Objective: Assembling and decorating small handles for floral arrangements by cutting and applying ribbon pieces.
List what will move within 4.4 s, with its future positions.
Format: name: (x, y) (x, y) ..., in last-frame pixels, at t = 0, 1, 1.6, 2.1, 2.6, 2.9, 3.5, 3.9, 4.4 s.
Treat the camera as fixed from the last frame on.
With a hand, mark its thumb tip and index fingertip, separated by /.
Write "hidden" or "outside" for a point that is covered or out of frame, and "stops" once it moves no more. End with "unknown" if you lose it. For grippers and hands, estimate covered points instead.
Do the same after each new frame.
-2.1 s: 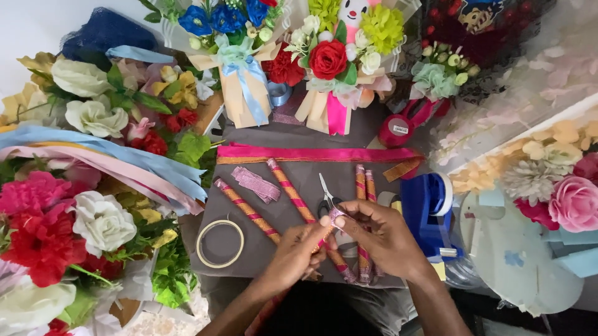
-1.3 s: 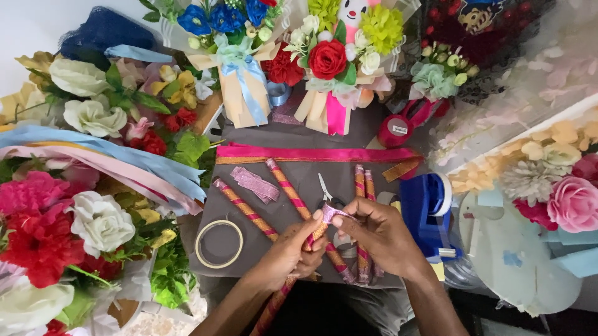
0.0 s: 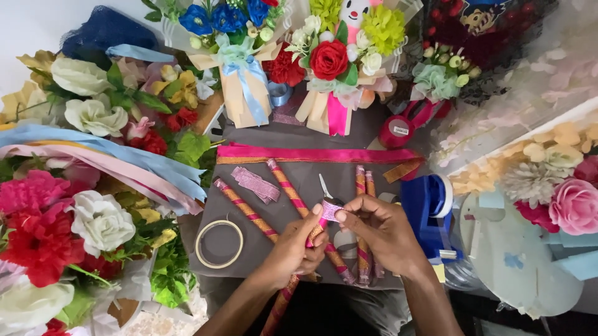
orange stick with pink spiral ribbon: (294, 275) (293, 278) (298, 275) (303, 277) (303, 283) (307, 283) (312, 286) (308, 277) (301, 272)
short pink glitter ribbon piece: (331, 212) (331, 213) (330, 213) (335, 220) (342, 231) (343, 229) (350, 233) (346, 222) (337, 212)
left hand: (319, 207)/(313, 246) (325, 214)/(321, 250) (321, 208)/(314, 246) (326, 209)/(332, 253) (332, 237)/(334, 264) (334, 233)/(327, 263) (341, 236)/(335, 264) (341, 228)/(336, 254) (335, 221)/(331, 247)
right hand: (339, 215)/(341, 223) (331, 222)/(326, 214) (334, 217)/(336, 226) (336, 225)/(335, 215) (354, 263)/(351, 262) (434, 296)/(430, 295) (441, 288)/(435, 289) (402, 268)/(404, 267) (346, 224)/(348, 227)

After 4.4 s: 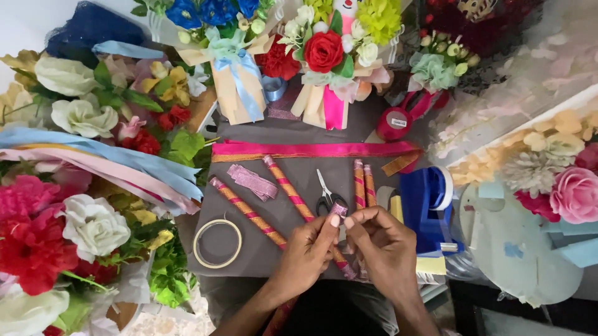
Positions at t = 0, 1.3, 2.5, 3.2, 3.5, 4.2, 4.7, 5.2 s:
orange stick with pink spiral ribbon: (303, 272) (293, 291) (243, 222) (251, 226) stops
orange stick with pink spiral ribbon: (263, 225) (263, 225) (263, 225) (269, 213) (270, 214) (276, 230) (276, 280) (283, 282)
short pink glitter ribbon piece: (338, 210) (336, 225) (200, 177) stops
short pink glitter ribbon piece: hidden hidden hidden hidden hidden (231, 165) (315, 207) (327, 218)
left hand: (336, 219)/(332, 245) (334, 222)/(332, 256) (219, 194)/(211, 194) (234, 217)/(214, 198) (221, 208)/(204, 195) (243, 176)/(244, 195) (311, 216)/(313, 238) (311, 213)/(317, 243)
right hand: (347, 221)/(349, 225) (336, 223)/(333, 229) (276, 269)/(283, 254) (293, 249)/(300, 236) (295, 245)/(299, 242) (293, 281)/(300, 264) (334, 228)/(335, 194) (332, 227)/(335, 232)

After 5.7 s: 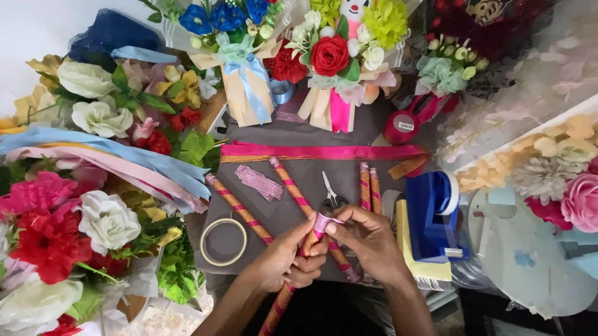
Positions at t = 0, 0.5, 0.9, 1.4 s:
left hand: (314, 213)/(309, 253) (320, 216)/(331, 253) (306, 206)/(306, 245) (307, 213)/(302, 253)

